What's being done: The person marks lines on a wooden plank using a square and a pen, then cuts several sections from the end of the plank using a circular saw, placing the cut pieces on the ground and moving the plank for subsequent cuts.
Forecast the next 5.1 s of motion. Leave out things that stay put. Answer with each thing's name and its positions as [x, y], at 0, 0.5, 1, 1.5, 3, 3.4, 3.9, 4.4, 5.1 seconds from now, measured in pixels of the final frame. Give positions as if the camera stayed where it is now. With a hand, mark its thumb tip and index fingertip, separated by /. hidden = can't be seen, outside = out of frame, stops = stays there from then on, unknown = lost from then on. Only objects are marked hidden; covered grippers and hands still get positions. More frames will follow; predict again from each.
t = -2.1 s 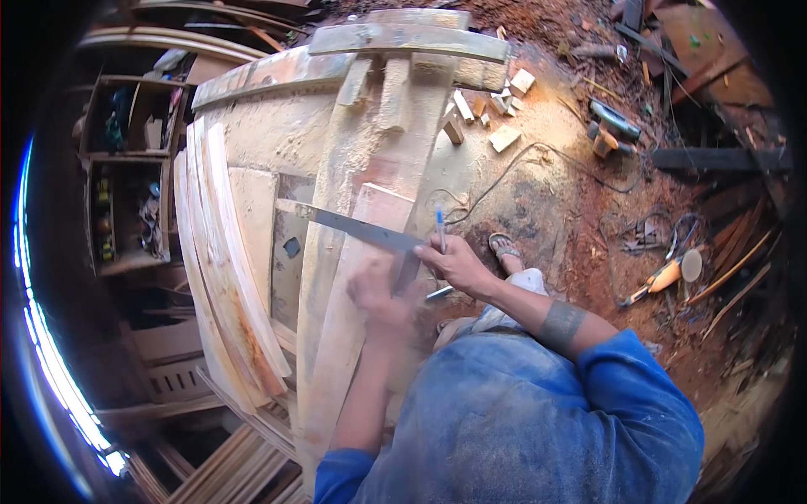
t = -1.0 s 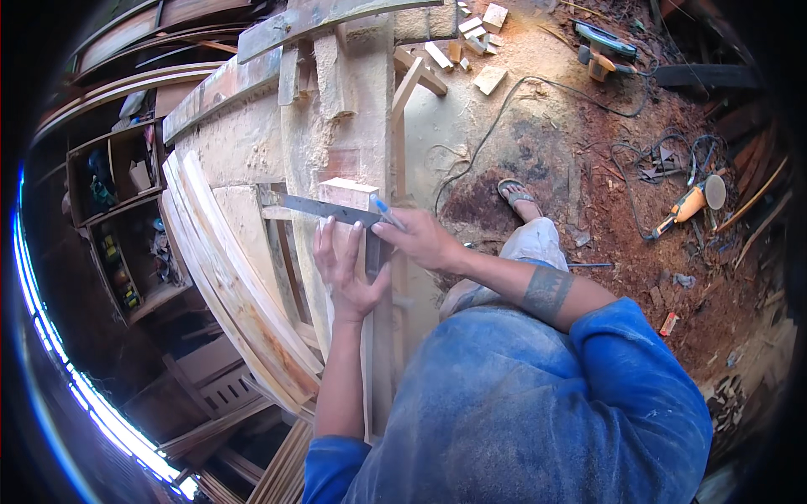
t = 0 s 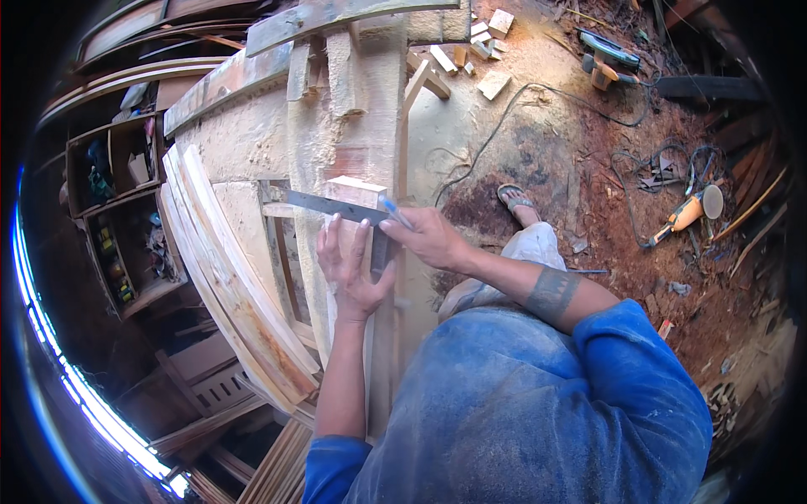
long pale wooden plank: [340, 309] [340, 309] [340, 309] [340, 309] [346, 299] [344, 286] [353, 351] [371, 366] [365, 417]
metal try square: [349, 212] [331, 203] [349, 203] [350, 208] [364, 434] [362, 424] [389, 416] [384, 428] [369, 434]
blue and clear pen: [395, 212] [357, 186] [385, 183] [352, 127] [319, 329] [314, 323] [343, 327] [339, 313] [285, 381]
left hand: [392, 263]/[366, 220] [395, 260]/[369, 219] [398, 261]/[378, 219] [385, 259]/[366, 218] [369, 448]/[383, 448] [369, 442]/[382, 442] [404, 426]/[408, 423] [400, 434]/[402, 424] [380, 437]/[381, 428]
right hand: [384, 224]/[392, 233] [335, 195]/[339, 188] [375, 211]/[384, 202] [329, 159]/[331, 157] [372, 339]/[345, 331] [368, 337]/[346, 329] [366, 331]/[343, 333] [372, 311]/[343, 320] [299, 381]/[294, 369]

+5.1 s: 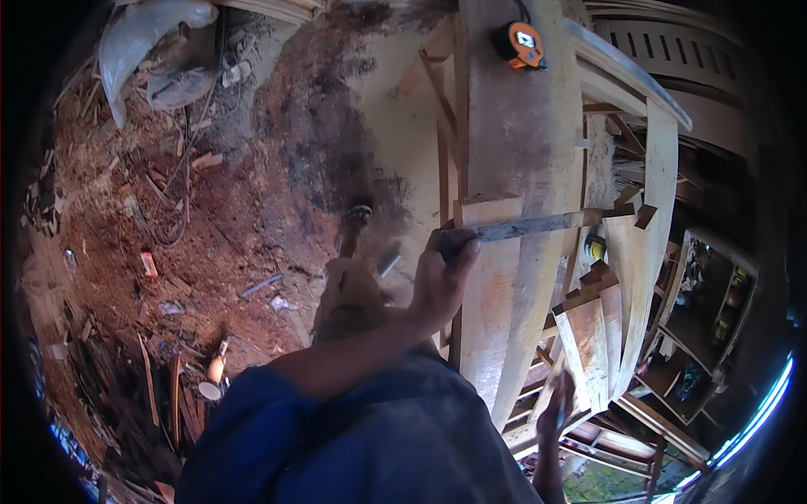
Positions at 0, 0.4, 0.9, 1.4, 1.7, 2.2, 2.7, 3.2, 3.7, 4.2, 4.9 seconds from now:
long pale wooden plank: [482, 346] [482, 346] [482, 346] [482, 346] [482, 346] [482, 346] [482, 346] [482, 346] [482, 346] [460, 405] [477, 470]
metal try square: [502, 231] [489, 224] [481, 220] [483, 220] [486, 220] [488, 224] [506, 222] [472, 180] [480, 165] [487, 162] [501, 421]
blue and clear pen: [561, 403] [565, 260] [536, 239] [534, 241] [535, 241] [537, 261] [576, 380] [450, 439] [444, 449] [481, 417] [472, 483]
left hand: [475, 243]/[471, 236] [473, 244]/[471, 236] [475, 241]/[470, 234] [478, 243]/[468, 233] [478, 241]/[467, 230] [474, 240]/[466, 233] [450, 222]/[450, 223] [433, 184]/[432, 183] [431, 173]/[429, 174] [443, 171]/[446, 174] [480, 418]/[465, 413]
right hand: [555, 386]/[559, 373] [536, 251]/[537, 247] [495, 237]/[503, 227] [491, 238]/[500, 229] [492, 238]/[500, 229] [518, 233]/[519, 232] [564, 359]/[565, 358] [458, 413]/[456, 419] [455, 424]/[451, 429] [445, 416]/[464, 410] [460, 477]/[479, 476]

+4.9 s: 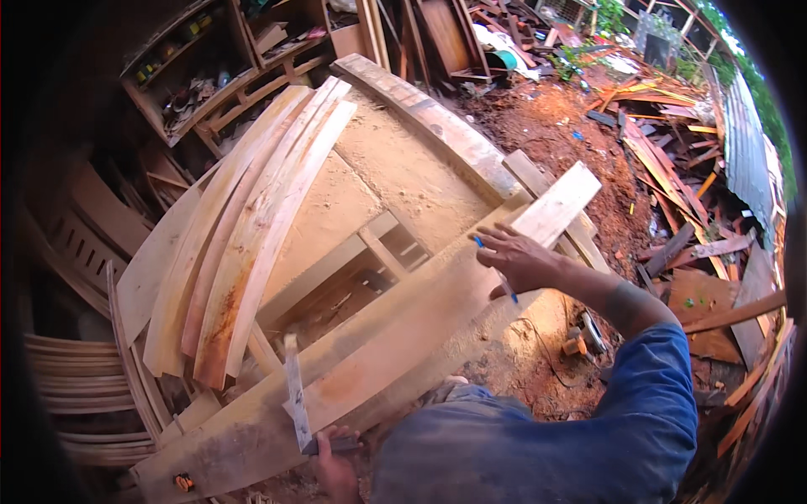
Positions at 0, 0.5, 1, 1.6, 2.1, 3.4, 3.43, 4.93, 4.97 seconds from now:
long pale wooden plank: [448, 306] [451, 300] [457, 301] [452, 283] [433, 258] [428, 160] [420, 161] [493, 242] [493, 243]
metal try square: [300, 416] [377, 202] [403, 163] stops
blue and clear pen: [497, 270] [418, 202] [444, 174] stops
orange circular saw: [584, 339] [584, 339] [584, 339] [584, 339] [584, 339] [584, 339] [584, 339] [674, 228] [672, 226]
left hand: [312, 435]/[332, 429] [336, 400]/[342, 386] [347, 423]/[348, 416] [391, 378]/[384, 331] [370, 368]/[370, 319] [504, 198]/[491, 167] [501, 198]/[486, 167] [555, 196]/[529, 178] [554, 193]/[529, 180]
right hand: [495, 292]/[481, 259] [419, 200]/[417, 197] [440, 154]/[428, 145] [538, 362]/[546, 344] [492, 481]/[491, 484] [571, 385]/[571, 393] [571, 380]/[573, 385] [698, 251]/[688, 246] [696, 247]/[685, 240]

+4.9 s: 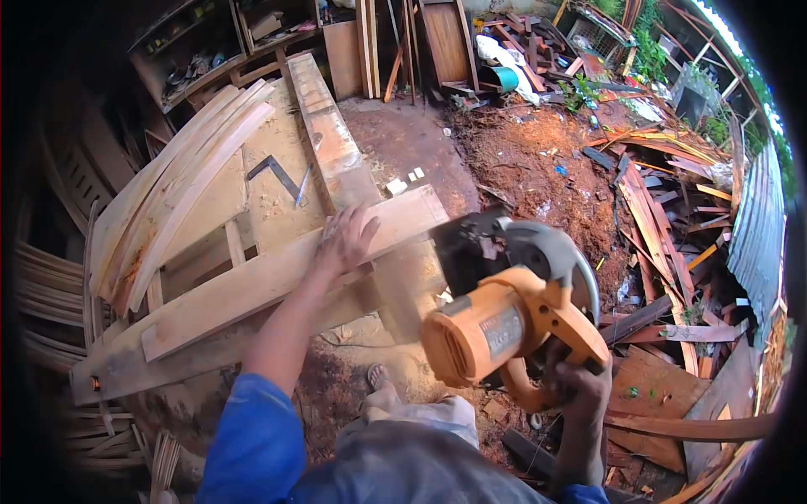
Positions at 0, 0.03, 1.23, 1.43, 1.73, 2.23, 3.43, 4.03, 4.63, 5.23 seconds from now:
orange circular saw: [520, 315] [511, 312] [470, 285] [469, 283] [468, 282] [466, 280] [465, 275] [459, 267] [451, 252] [444, 237]
left hand: [377, 226]/[361, 202] [377, 223]/[363, 203] [380, 223]/[363, 216] stops
right hand: [563, 369]/[554, 351] [558, 362]/[549, 340] [521, 311]/[512, 305] [521, 310]/[513, 302] [518, 305]/[511, 301] [515, 300]/[511, 304] [514, 300]/[509, 293] [507, 291]/[503, 281] [498, 273]/[494, 266] [491, 250]/[487, 249]

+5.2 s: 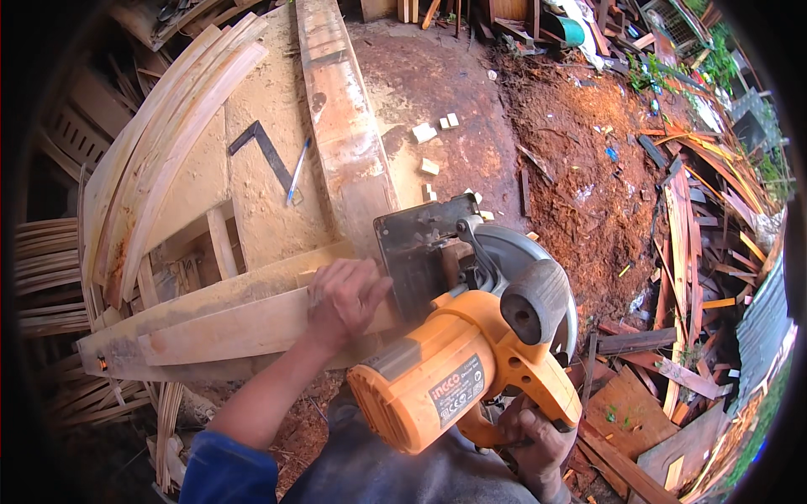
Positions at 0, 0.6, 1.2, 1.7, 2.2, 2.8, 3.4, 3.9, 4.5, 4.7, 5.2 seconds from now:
long pale wooden plank: [293, 318] [294, 318] [275, 323] [284, 307] [275, 269] [238, 337] [262, 320] [285, 260] [275, 281] [270, 285] [279, 286]
orange circular saw: [474, 331] [471, 317] [454, 259] [592, 281] [560, 438] [555, 450] [546, 445] [521, 465] [524, 455] [498, 427] [491, 366]
left hand: [388, 282]/[372, 266] [372, 275]/[371, 267] [365, 300]/[364, 276] [362, 257]/[361, 252] [204, 317]/[220, 307] [142, 385]/[147, 365] [197, 352]/[194, 351] [252, 251]/[235, 267] [384, 281]/[364, 208] [377, 278]/[358, 215] [375, 261]/[356, 223]
right hand: [524, 411]/[521, 393] [518, 401]/[515, 388] [509, 318]/[499, 297] [610, 335]/[599, 289] [568, 444]/[567, 440] [559, 455]/[557, 453] [548, 457]/[553, 448] [524, 485]/[527, 477] outside/[535, 480] [526, 482]/[524, 452] [528, 436]/[528, 412]

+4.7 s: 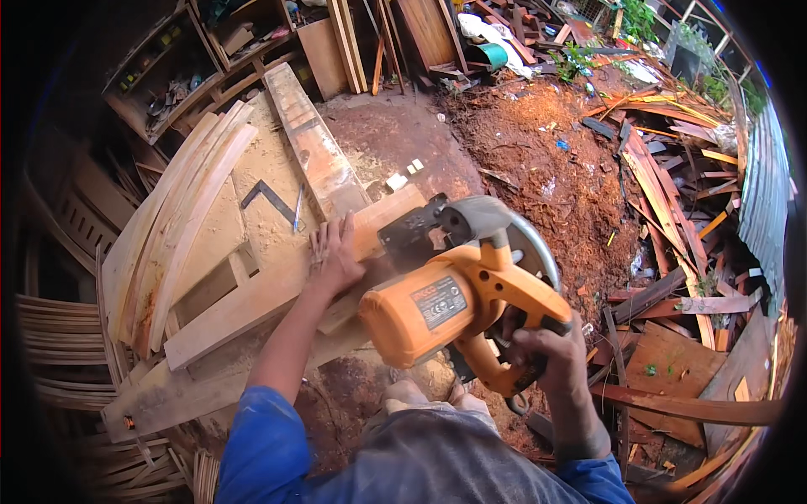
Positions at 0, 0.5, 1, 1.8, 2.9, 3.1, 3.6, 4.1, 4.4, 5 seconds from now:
long pale wooden plank: [290, 277] [297, 271] [301, 268] [301, 268] [299, 267] [301, 266] [300, 267] [300, 269] [300, 272] [307, 271]
orange circular saw: [469, 285] [461, 267] [452, 272] [450, 270] [441, 250] [436, 245] [429, 232] [421, 218] [415, 209] [399, 93]
left hand: [372, 260]/[348, 212] [365, 239]/[347, 218] [373, 237]/[347, 221] [374, 239]/[349, 221] [352, 239]/[348, 221] [352, 239]/[348, 221] [352, 242]/[349, 221] [352, 244]/[349, 222] [353, 250]/[350, 226] [347, 239]/[348, 221]
right hand: [524, 337]/[512, 317] [513, 308]/[510, 298] [500, 320]/[499, 310] [509, 305]/[502, 290] [497, 284]/[492, 272] [493, 276]/[487, 267] [486, 263]/[478, 254] [476, 246]/[475, 244] [467, 235]/[471, 238] [406, 97]/[405, 107]

